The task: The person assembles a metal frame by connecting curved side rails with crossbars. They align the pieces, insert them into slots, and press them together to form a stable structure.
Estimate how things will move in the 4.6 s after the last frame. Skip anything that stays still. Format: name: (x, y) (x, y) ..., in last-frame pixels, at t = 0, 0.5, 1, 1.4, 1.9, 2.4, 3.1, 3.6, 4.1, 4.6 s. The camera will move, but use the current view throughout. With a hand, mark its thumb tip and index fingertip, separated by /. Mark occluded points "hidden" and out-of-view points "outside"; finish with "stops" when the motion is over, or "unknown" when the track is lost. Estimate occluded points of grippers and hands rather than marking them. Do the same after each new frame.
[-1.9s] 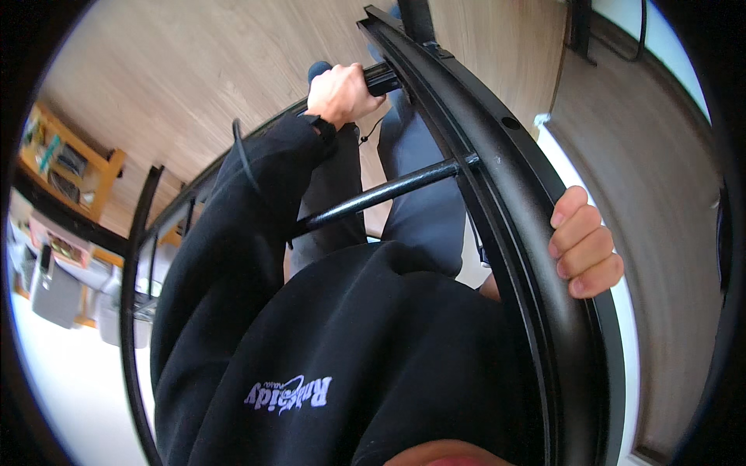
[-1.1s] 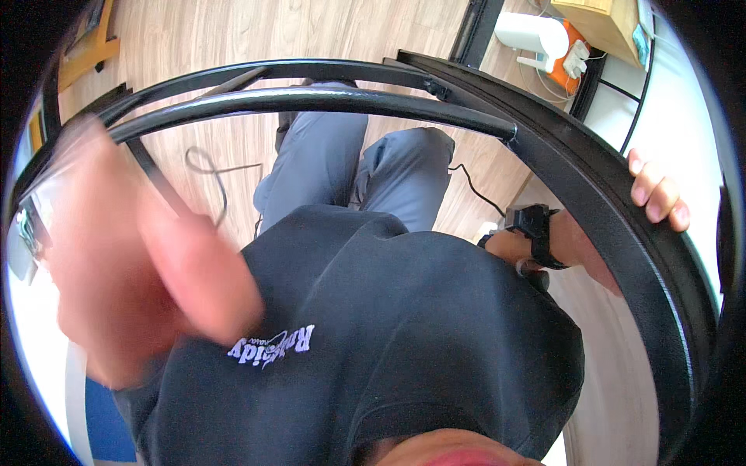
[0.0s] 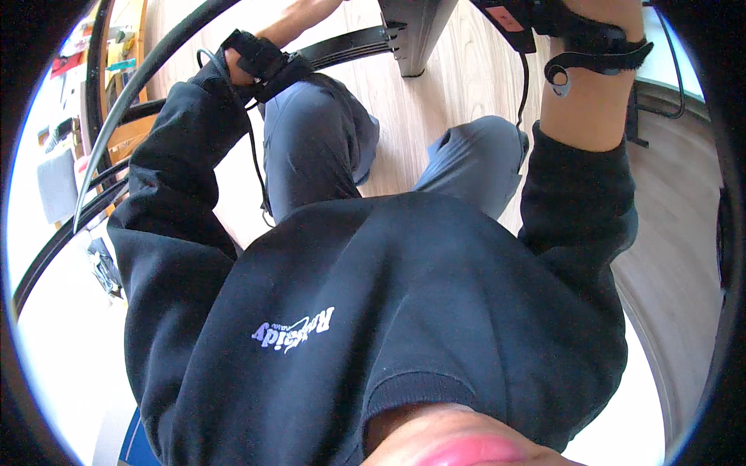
black metal crossbar with spindles: (321, 54) (357, 52) (361, 54) (353, 48) (361, 46) (357, 51) (360, 39) (369, 38) (172, 72) (370, 33)
left hand: outside (373, 18)/(367, 7) (384, 14)/outside outside outside outside outside outside outside outside

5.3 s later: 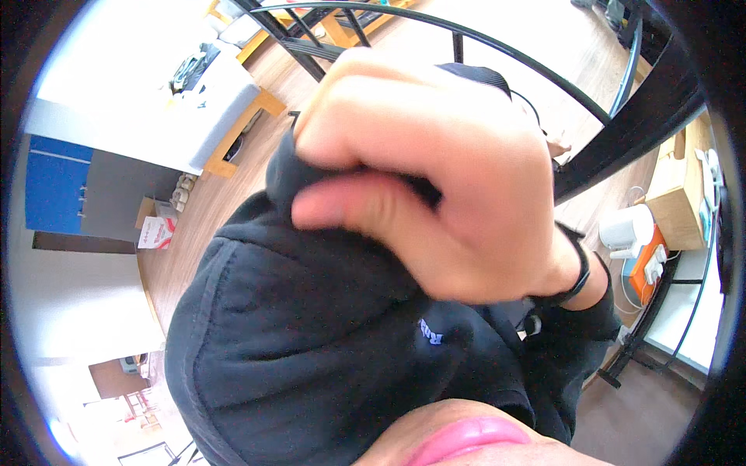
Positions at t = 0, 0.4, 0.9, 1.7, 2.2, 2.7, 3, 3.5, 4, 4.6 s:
black metal crossbar with spindles: (326, 56) (381, 70) (530, 164) (511, 145) (505, 145) (452, 72) (451, 77) (448, 110) stops
left hand: (566, 143)/(555, 143) (569, 142)/(556, 141) (567, 145)/(558, 139) (552, 137)/(547, 140) (549, 133)/(548, 136) (530, 128)/(534, 125) (532, 143)/(531, 143) (522, 174)/(510, 149) stops
right hand: (328, 215)/(348, 173) (424, 226)/(451, 166) (385, 257)/(383, 242) (426, 204)/(401, 181) (519, 170)/(525, 170) (534, 119)/(530, 129) (533, 122)/(530, 133) (550, 151)/(544, 164) (661, 205)/(657, 184) (648, 202)/(642, 173)

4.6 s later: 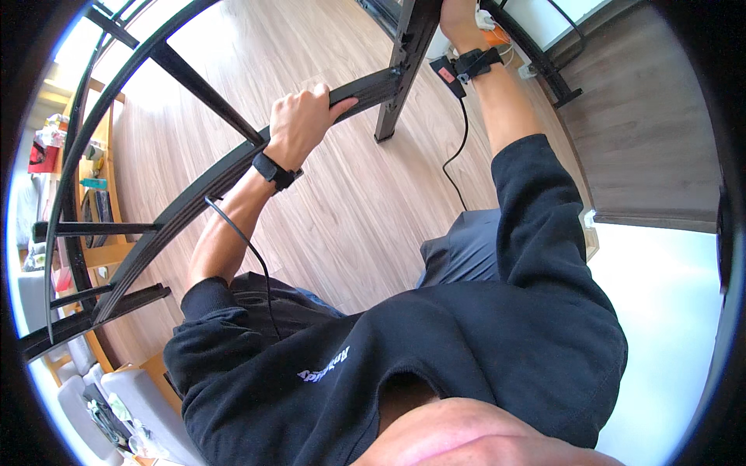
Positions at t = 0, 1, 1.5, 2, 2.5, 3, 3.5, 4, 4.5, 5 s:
black metal crossbar with spindles: (227, 170) (234, 211) (217, 228) (212, 223) (218, 236) (227, 220) (217, 201) (222, 198) (227, 188) (266, 181)
left hand: (354, 105)/(319, 105) (346, 150)/(326, 152) (344, 158)/(328, 152) (338, 152)/(324, 149) (340, 155)/(326, 154) (289, 208)/(293, 185) (251, 173)/(265, 207) (265, 179)/(264, 191) (259, 172)/(252, 206) (326, 165)/(321, 156)
right hand: outside (432, 4)/(412, 12) (413, 11)/(404, 5) (416, 149)/(414, 148) (353, 142)/(349, 151) (346, 148)/(345, 149) (347, 146)/(344, 149) (345, 149)/(346, 150) (336, 144)/(341, 145) (331, 138)/(333, 142)

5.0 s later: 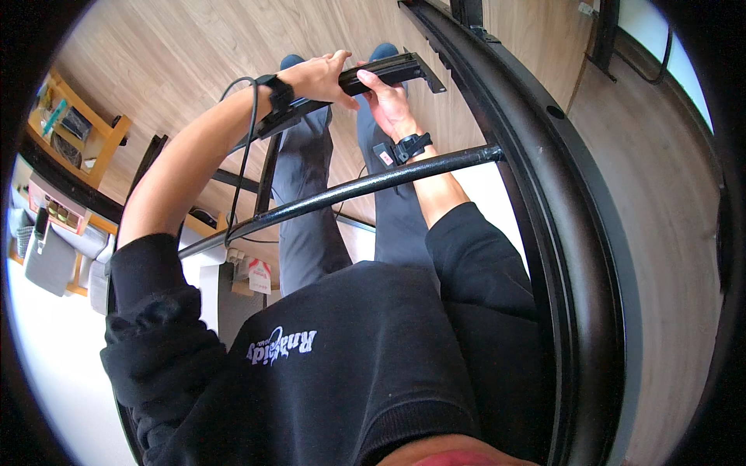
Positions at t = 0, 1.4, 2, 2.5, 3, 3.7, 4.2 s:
black metal crossbar with spindles: (291, 111) (280, 105) (282, 104) (299, 100) (306, 105) (310, 100) (330, 94)
left hand: (355, 107)/(344, 65) (357, 100)/(346, 79) (359, 100)/(347, 77) (353, 103)/(343, 79) (348, 112)/(348, 80) (352, 110)/(351, 76) (366, 104)/(363, 65)
right hand: (363, 73)/(362, 64) (459, 5)/outside (473, 43)/outside (454, 37)/outside (459, 35)/outside stops

